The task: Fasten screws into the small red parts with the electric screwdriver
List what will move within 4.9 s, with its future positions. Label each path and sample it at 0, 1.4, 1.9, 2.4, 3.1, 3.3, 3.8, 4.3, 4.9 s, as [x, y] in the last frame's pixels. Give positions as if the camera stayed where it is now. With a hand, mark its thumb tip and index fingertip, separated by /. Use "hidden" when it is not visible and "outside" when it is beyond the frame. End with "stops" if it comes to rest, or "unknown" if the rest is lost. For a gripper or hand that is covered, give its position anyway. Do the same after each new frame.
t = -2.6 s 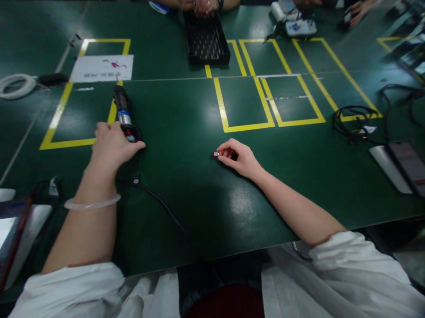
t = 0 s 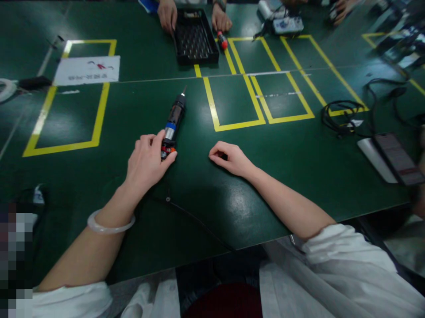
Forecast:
black and blue electric screwdriver: [171, 127] [75, 117] stops
small red part with metal tip: [169, 150] hidden [205, 162] [206, 160] [210, 159] stops
right hand: [211, 158]/[212, 160] [211, 158]/[212, 161] [208, 166]/[207, 158] [209, 166]/[209, 161] [209, 164]/[210, 157] [209, 161]/[210, 157] [210, 162]/[210, 159] stops

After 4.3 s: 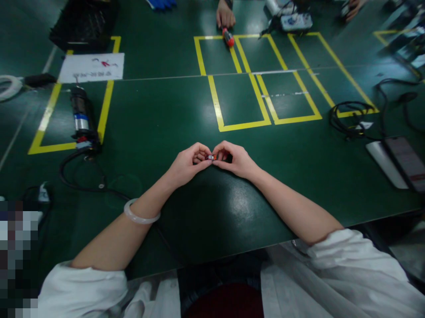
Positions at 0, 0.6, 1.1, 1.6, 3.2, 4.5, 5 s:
black and blue electric screwdriver: [82, 119] [82, 119] [82, 119] [82, 119] hidden [212, 135] [213, 135]

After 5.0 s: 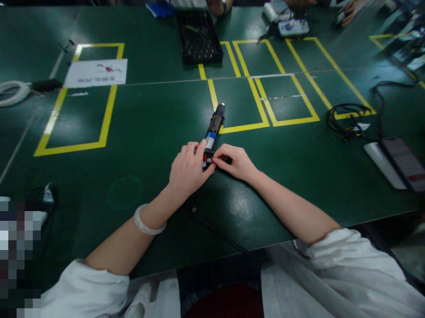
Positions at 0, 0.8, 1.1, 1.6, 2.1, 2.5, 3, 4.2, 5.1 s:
black and blue electric screwdriver: [212, 137] [129, 121] [109, 121] [76, 122] stops
small red part with metal tip: [210, 160] [131, 140] [112, 140] [80, 142] [154, 152] [214, 160] stops
left hand: [212, 163]/[205, 142] [141, 141]/[122, 125] unknown
right hand: [214, 161]/[216, 163] [216, 156]/[216, 159] [216, 157]/[216, 160] [216, 158]/[216, 161] [215, 158]/[216, 161] [212, 167]/[210, 159] [213, 163]/[214, 159] [211, 161]/[214, 154] [216, 160]/[217, 159]

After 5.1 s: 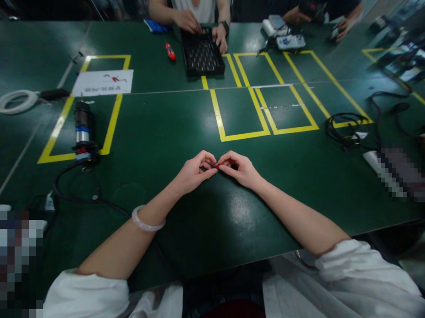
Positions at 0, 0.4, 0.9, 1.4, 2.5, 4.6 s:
black and blue electric screwdriver: [83, 132] [83, 132] [83, 132] [83, 132] [83, 132] [98, 128]
left hand: [219, 170]/[215, 164] [219, 170]/[215, 166] [218, 173]/[215, 165] [215, 172]/[216, 168] [213, 168]/[214, 167] [124, 146]/[99, 142]

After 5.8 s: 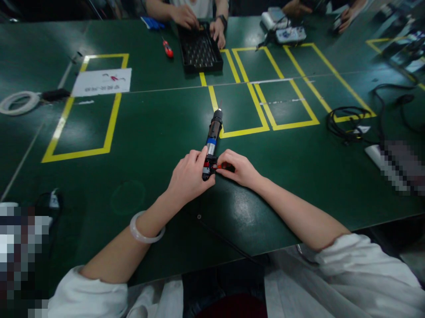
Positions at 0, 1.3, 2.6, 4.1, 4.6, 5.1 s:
black and blue electric screwdriver: [212, 144] [214, 144] [96, 127] stops
small red part with metal tip: [215, 167] [213, 166] [102, 145] [219, 167] stops
left hand: [211, 173]/[207, 148] [215, 173]/[208, 148] [117, 144]/[99, 135] [218, 171]/[215, 170] [218, 171]/[214, 167] [215, 172]/[214, 165]

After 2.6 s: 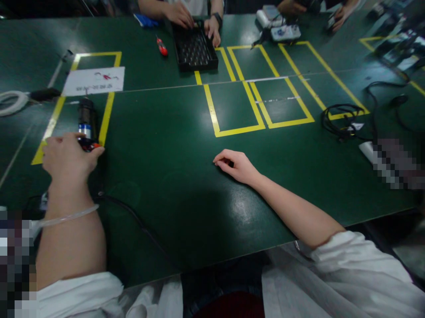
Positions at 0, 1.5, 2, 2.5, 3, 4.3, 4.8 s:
small red part with metal tip: [95, 146] [214, 166] stops
left hand: [110, 144]/[91, 136] [214, 170]/[211, 169] [213, 170]/[209, 166] [211, 171]/[210, 164] [211, 168]/[209, 165] [202, 160]/[201, 158] [110, 150]/[82, 145]
right hand: [218, 164]/[214, 165] [214, 173]/[213, 167] stops

